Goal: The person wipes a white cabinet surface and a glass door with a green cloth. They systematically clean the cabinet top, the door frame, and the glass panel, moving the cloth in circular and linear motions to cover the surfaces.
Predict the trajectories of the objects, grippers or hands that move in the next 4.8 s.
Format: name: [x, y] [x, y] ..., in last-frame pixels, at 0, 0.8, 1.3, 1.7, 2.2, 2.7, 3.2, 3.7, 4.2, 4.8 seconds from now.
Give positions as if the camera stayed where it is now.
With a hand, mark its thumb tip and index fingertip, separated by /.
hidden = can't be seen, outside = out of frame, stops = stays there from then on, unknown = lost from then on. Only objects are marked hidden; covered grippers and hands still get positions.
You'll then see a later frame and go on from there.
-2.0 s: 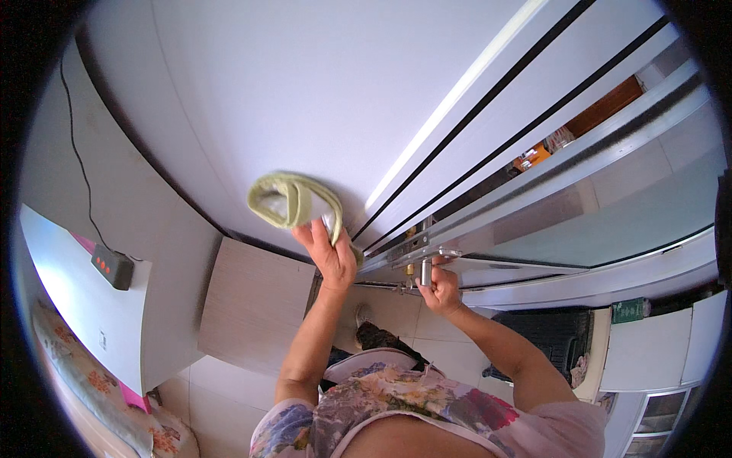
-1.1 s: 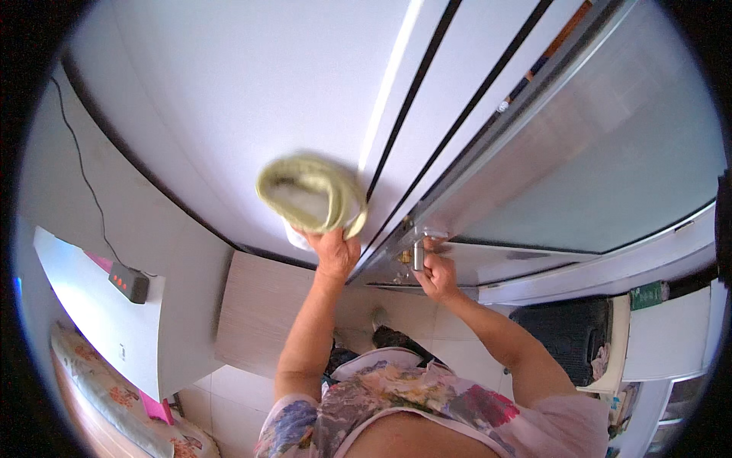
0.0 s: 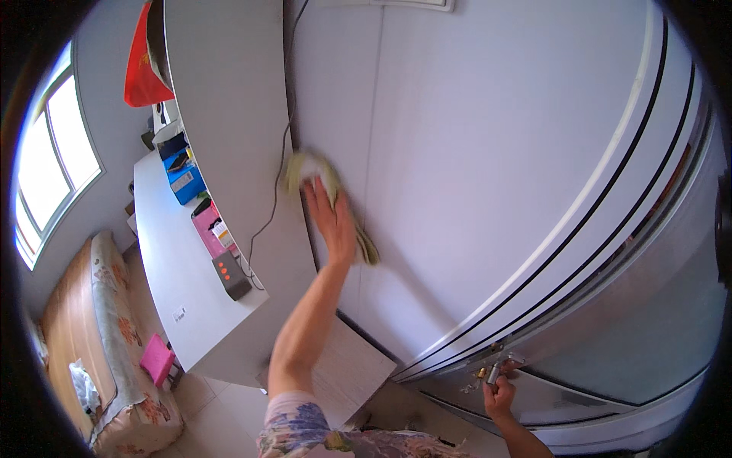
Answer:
white cloth with green trim: [328, 200] [338, 265] [375, 329] [392, 340] [358, 365] [351, 373] [319, 356] [346, 350] [286, 402] [301, 383]
frosted glass door with metal frame: [635, 321] [647, 345] [646, 348] [646, 352] [639, 352] [610, 357] [614, 358] [616, 364] [614, 362] [610, 366]
left hand: [341, 196]/[317, 178] [347, 262]/[329, 252] [361, 312]/[365, 309] [377, 324]/[379, 324] [355, 356]/[347, 350] [362, 377]/[363, 363] [331, 360]/[328, 345] [357, 357]/[360, 343] [300, 408]/[295, 391] [315, 388]/[314, 372]
right hand: [485, 382]/[496, 391] [495, 386]/[499, 385] [492, 389]/[500, 391] [493, 390]/[500, 391] [499, 391]/[504, 393] [504, 392]/[509, 398] [506, 396]/[512, 402] [507, 395]/[512, 388] [510, 391]/[512, 385] [515, 390]/[517, 395]

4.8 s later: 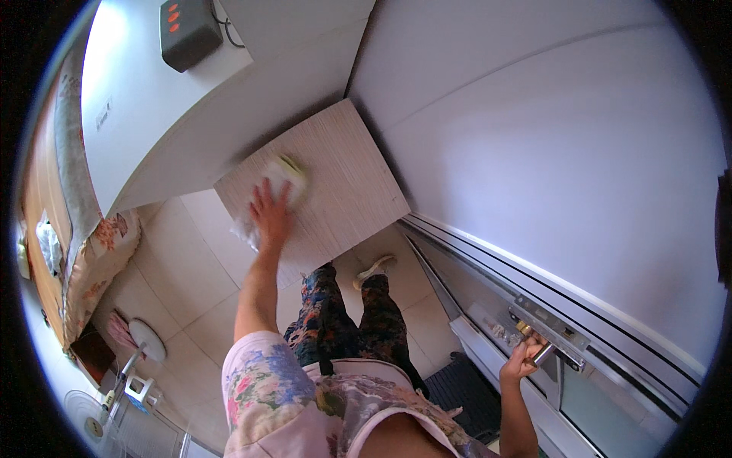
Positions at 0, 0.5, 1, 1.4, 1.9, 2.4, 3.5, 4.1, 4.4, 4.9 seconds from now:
white cloth with green trim: [271, 199] [347, 216] [261, 252] [95, 164] [130, 102] [105, 157] outside [587, 88] [594, 25] [598, 207]
frosted glass door with metal frame: [600, 412] [595, 410] [600, 404] [606, 397] [602, 392] [605, 400] [606, 405] [609, 403] stops
left hand: [288, 209]/[293, 186] [351, 232]/[367, 216] [257, 268]/[254, 243] [107, 184]/[98, 156] [153, 101]/[144, 78] [120, 153]/[110, 133] outside [587, 141]/[624, 97] [594, 105]/[628, 50] [583, 251]/[624, 251]
right hand: [523, 345]/[521, 350] [525, 346]/[523, 353] [525, 339]/[526, 337] [519, 329]/[518, 332] [515, 327]/[525, 319] [518, 328]/[527, 319] [511, 328]/[514, 336] stops

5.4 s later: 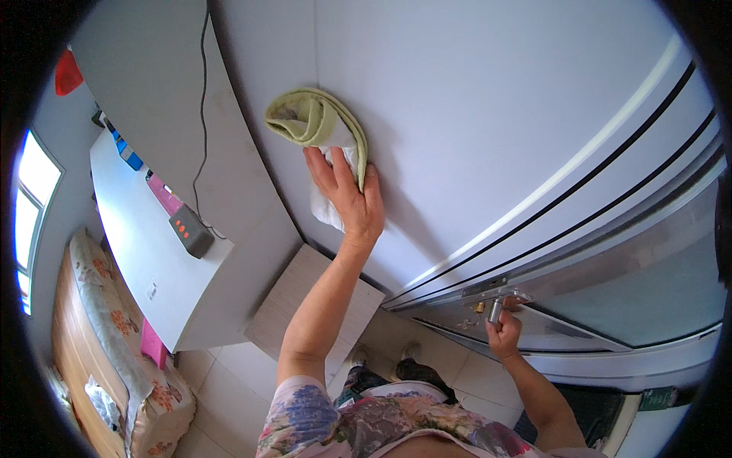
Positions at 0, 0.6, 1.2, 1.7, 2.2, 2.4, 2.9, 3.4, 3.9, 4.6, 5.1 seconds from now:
white cloth with green trim: [326, 149] [342, 194] [395, 225] [399, 223] [429, 211] [404, 173] [420, 170] [487, 179] [478, 79] [392, 273] [410, 254]
frosted glass door with metal frame: [635, 292] [638, 294] [643, 265] [647, 284] [650, 294] [648, 292] [639, 295] [647, 289] [644, 290] [655, 298] [658, 302]
left hand: [366, 170]/[332, 144] [379, 214]/[348, 189] [424, 246]/[402, 221] [432, 252]/[418, 226] [472, 243]/[457, 213] [452, 203]/[420, 162] [454, 206]/[451, 159] [520, 230]/[538, 186] [521, 129]/[514, 67] [386, 258]/[371, 253] [433, 263]/[421, 244]
right hand: [488, 320]/[497, 325] [484, 323]/[493, 318] [482, 333]/[498, 330] [487, 340]/[505, 332] [478, 339]/[496, 334] [477, 338]/[493, 334] [478, 335]/[492, 334] [478, 336]/[487, 333] [478, 332]/[489, 330] [484, 335]/[494, 334] [482, 338]/[490, 332]

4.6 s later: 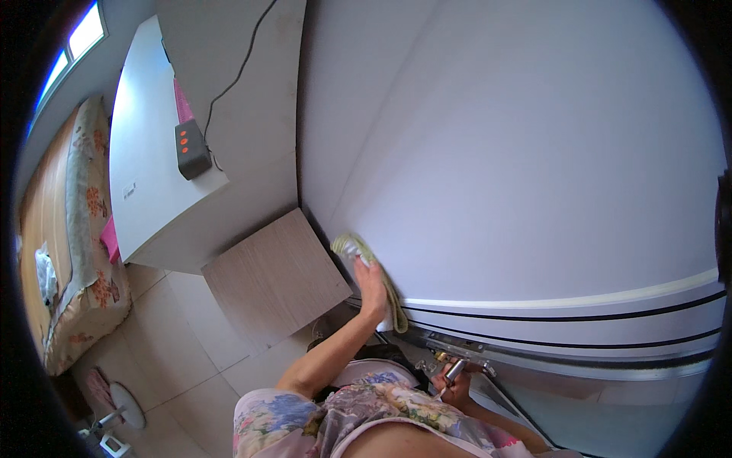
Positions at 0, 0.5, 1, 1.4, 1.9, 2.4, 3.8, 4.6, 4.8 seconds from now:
white cloth with green trim: [371, 278] [398, 270] [366, 286] [324, 214] [364, 291] [397, 274] [328, 123] [493, 145] [575, 85]
frosted glass door with metal frame: [600, 418] [601, 423] [598, 423] [601, 421] [604, 421] [602, 415] [604, 406] [625, 403] [647, 376]
left hand: [372, 262]/[359, 249] [417, 290]/[413, 266] [356, 262]/[364, 266] [312, 193]/[331, 190] [354, 262]/[356, 265] [420, 302]/[404, 274] [338, 126]/[319, 100] [489, 192]/[540, 183] [562, 152]/[633, 127]

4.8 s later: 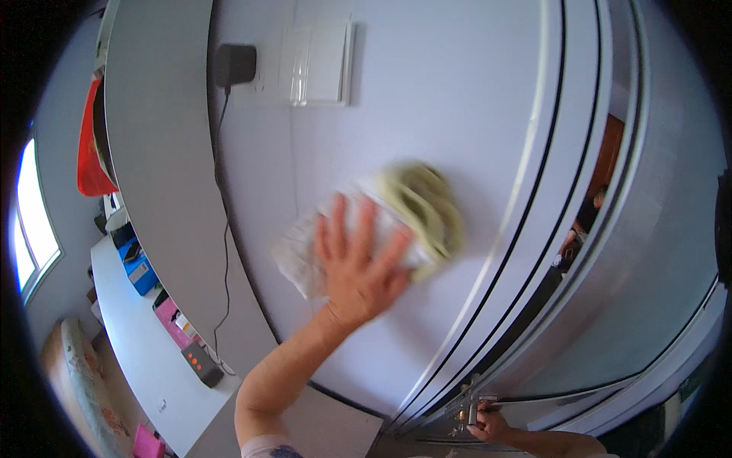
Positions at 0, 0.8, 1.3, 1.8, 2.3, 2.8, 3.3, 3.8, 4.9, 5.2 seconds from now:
white cloth with green trim: [372, 232] outside outside outside [521, 33] outside [500, 113] outside outside outside
frosted glass door with metal frame: [646, 269] [662, 217] [678, 225] [679, 219] [668, 214] [661, 220] [665, 219] [672, 206] [675, 212] [672, 221]
left hand: [398, 263]/[408, 226] outside unknown
right hand: [469, 428]/[482, 426] [466, 429]/[466, 421] [472, 431]/[475, 423] [478, 424]/[484, 419] [471, 422]/[479, 410] [468, 418]/[477, 398] [470, 411]/[480, 390] [471, 412]/[478, 396] [484, 410]/[494, 387] [481, 408]/[494, 382]

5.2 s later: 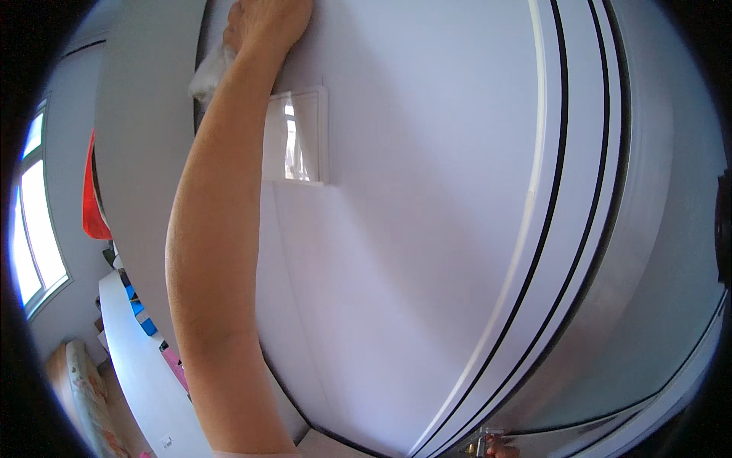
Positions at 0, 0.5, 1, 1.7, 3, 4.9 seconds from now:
white cloth with green trim: [214, 71] [280, 34] [320, 75] [386, 400] [363, 419] [354, 385]
frosted glass door with metal frame: [672, 252] [667, 267] [680, 277] [676, 304] [655, 335] [667, 319]
left hand: outside outside [509, 8]/outside [418, 416]/[423, 403] [395, 429]/[382, 413] [389, 398]/[377, 381]
right hand: outside/[488, 435] outside/[483, 457] outside/[485, 457] outside outside/[491, 457] outside

